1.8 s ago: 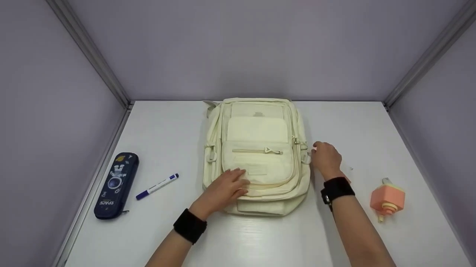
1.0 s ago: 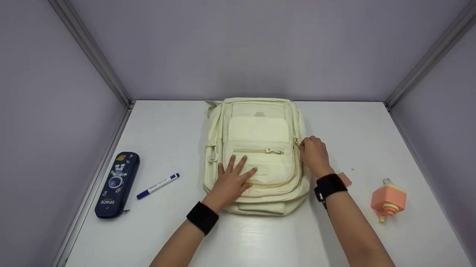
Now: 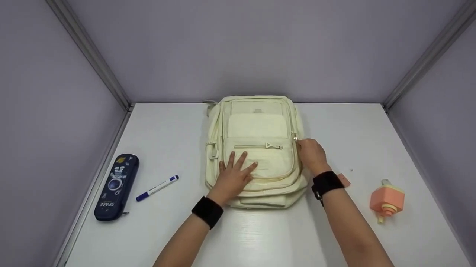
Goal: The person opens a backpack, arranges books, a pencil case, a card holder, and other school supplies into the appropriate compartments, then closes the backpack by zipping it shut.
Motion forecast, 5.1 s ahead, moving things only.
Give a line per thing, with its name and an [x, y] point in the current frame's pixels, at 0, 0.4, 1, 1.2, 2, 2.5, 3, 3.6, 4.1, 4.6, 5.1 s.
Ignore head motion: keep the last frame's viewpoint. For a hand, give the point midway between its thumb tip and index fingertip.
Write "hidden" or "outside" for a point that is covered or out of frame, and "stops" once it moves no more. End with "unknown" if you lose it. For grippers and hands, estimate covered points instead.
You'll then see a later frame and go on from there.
right hand: [296, 142] [298, 149] [302, 160] [302, 167] [303, 185] [291, 191] [277, 192] [265, 192] [268, 194] [269, 195] [270, 177]

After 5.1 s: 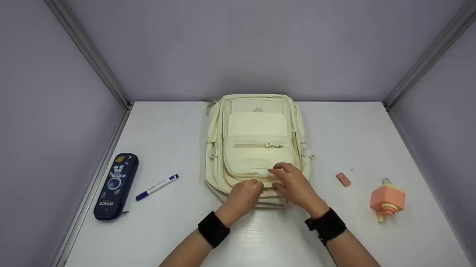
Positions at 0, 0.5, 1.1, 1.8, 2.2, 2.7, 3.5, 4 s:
left hand: [262, 188] [261, 187] [250, 188] [228, 184] [221, 181] [215, 168] [217, 148] [218, 142]
right hand: [270, 176] [270, 185] [273, 187] stops

